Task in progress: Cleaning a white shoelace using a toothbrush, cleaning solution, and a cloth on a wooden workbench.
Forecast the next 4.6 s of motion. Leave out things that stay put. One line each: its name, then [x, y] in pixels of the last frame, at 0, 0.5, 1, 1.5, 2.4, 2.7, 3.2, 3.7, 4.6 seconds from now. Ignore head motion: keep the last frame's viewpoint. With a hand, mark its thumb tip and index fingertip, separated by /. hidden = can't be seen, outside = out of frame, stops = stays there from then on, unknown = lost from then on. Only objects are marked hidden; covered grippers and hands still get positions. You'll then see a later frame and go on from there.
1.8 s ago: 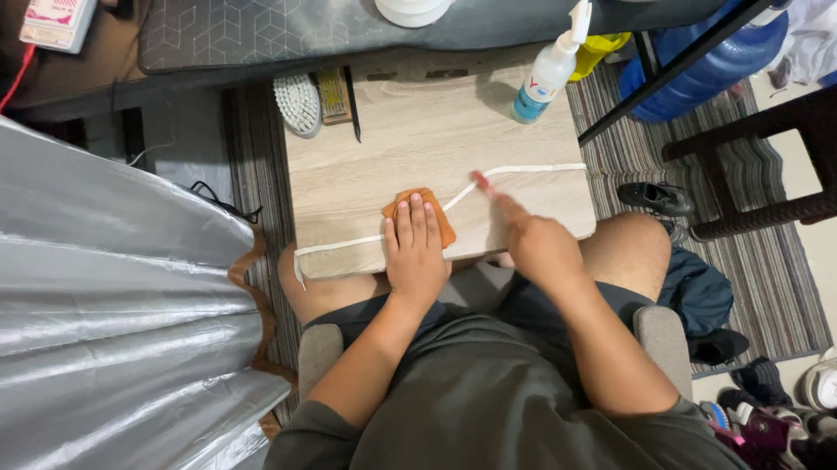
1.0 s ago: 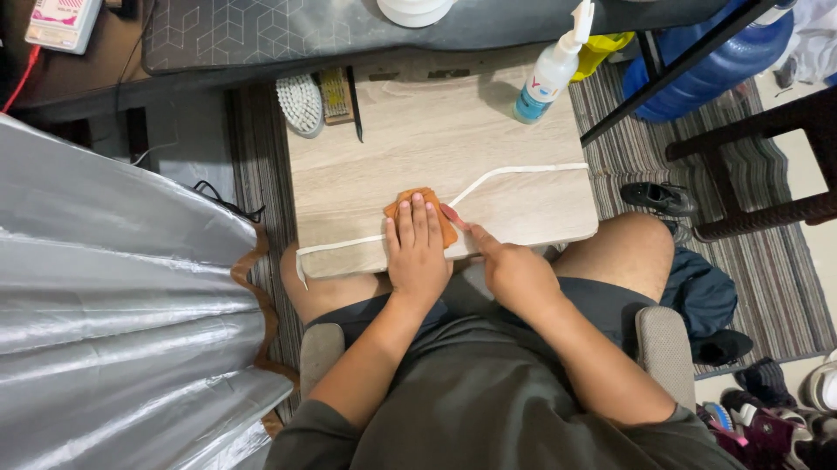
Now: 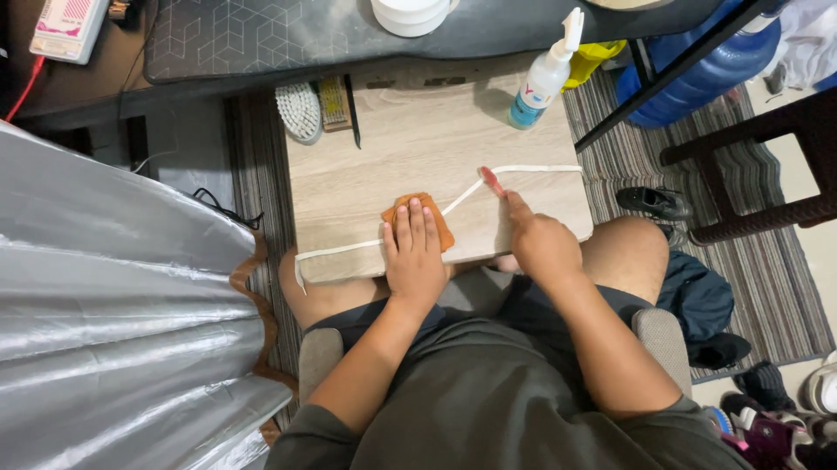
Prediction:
pink toothbrush: [496, 185] [480, 201] [458, 220] [457, 221] [468, 209] [494, 184] [484, 194] [459, 218] [501, 183]
right hand: [515, 232]/[506, 197] [503, 248]/[499, 210] [490, 254]/[480, 226] [488, 253]/[476, 226] [493, 245]/[490, 219] [506, 228]/[504, 197] [509, 235]/[500, 204] [488, 253]/[478, 226] [520, 218]/[512, 192]

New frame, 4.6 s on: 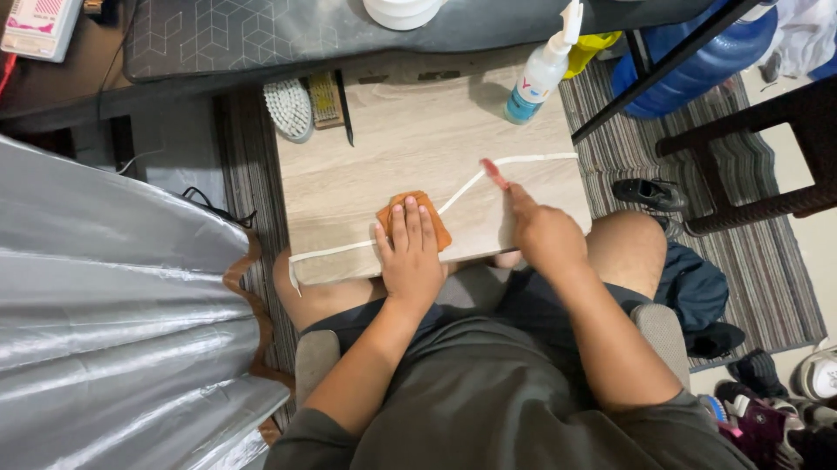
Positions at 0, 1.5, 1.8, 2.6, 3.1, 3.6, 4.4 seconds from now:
pink toothbrush: [498, 179] [470, 200] [458, 212] [471, 203] [465, 212] [505, 186] [502, 185]
right hand: [517, 215]/[509, 188] [490, 238]/[481, 212] [486, 247]/[480, 219] [497, 235]/[488, 214] [493, 250]/[483, 225] [520, 224]/[517, 210] [520, 226]/[514, 210]

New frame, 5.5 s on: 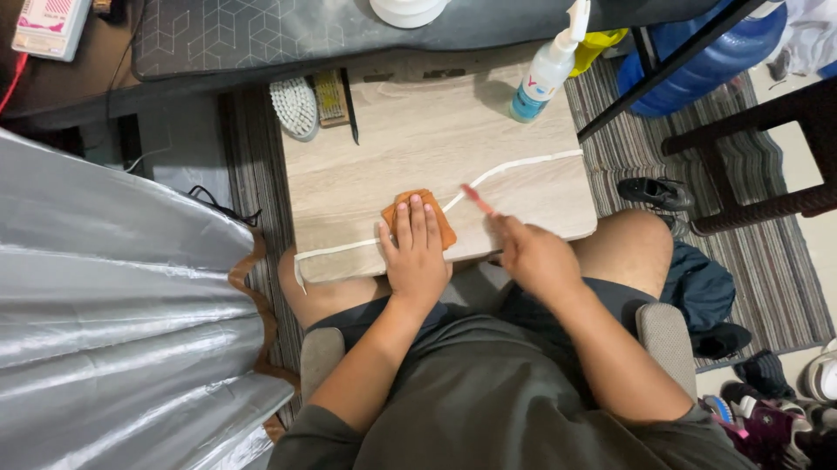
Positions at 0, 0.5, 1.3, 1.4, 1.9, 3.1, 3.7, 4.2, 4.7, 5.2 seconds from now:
pink toothbrush: [481, 204] [459, 227] [462, 219] [479, 201] [460, 222] [506, 190] [511, 183] [483, 202] [460, 225] [500, 186]
right hand: [505, 237]/[502, 226] [489, 258]/[481, 247] [492, 249]/[483, 239] [506, 234]/[501, 225] [485, 254]/[482, 247] [526, 231]/[517, 214] [528, 218]/[524, 207] [506, 240]/[502, 225] [483, 259]/[474, 245] [513, 233]/[510, 210]

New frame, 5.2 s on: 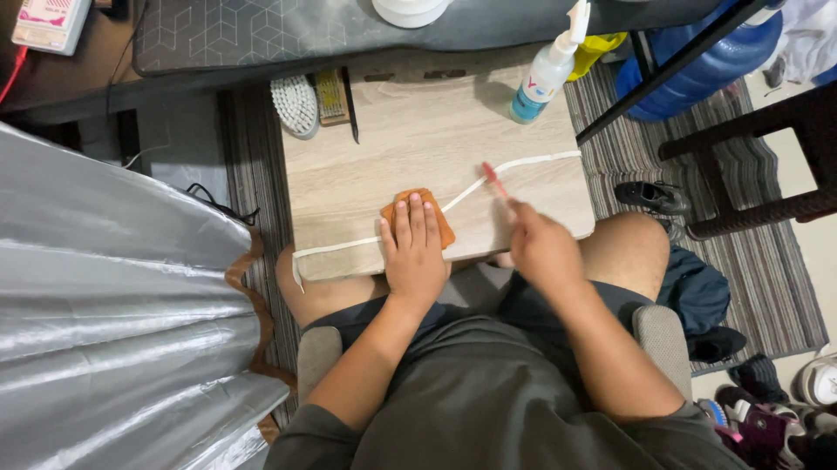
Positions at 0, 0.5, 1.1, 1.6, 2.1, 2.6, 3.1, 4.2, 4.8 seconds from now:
pink toothbrush: [498, 187] [493, 194] [467, 217] [469, 216] [518, 180] [474, 208] [470, 211] [489, 198] [480, 206]
right hand: [511, 233]/[508, 210] [513, 230]/[509, 218] [495, 251]/[493, 242] [497, 253]/[487, 235] [530, 213]/[529, 202] [499, 243]/[494, 230] [495, 248]/[489, 233] [511, 231]/[507, 221] [502, 243]/[496, 226]

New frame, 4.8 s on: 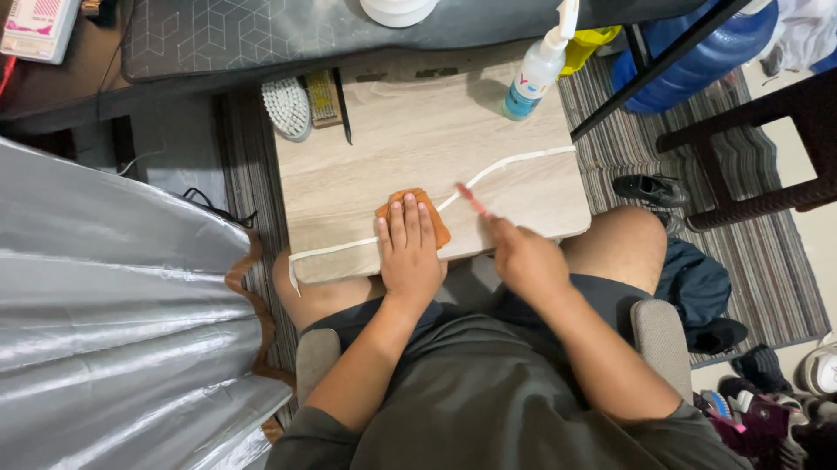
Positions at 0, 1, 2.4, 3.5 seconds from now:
pink toothbrush: [475, 204] [499, 182] [500, 185] [456, 216]
right hand: [497, 241]/[491, 223] [516, 224]/[512, 205] [516, 227]/[511, 207] [485, 250]/[475, 233]

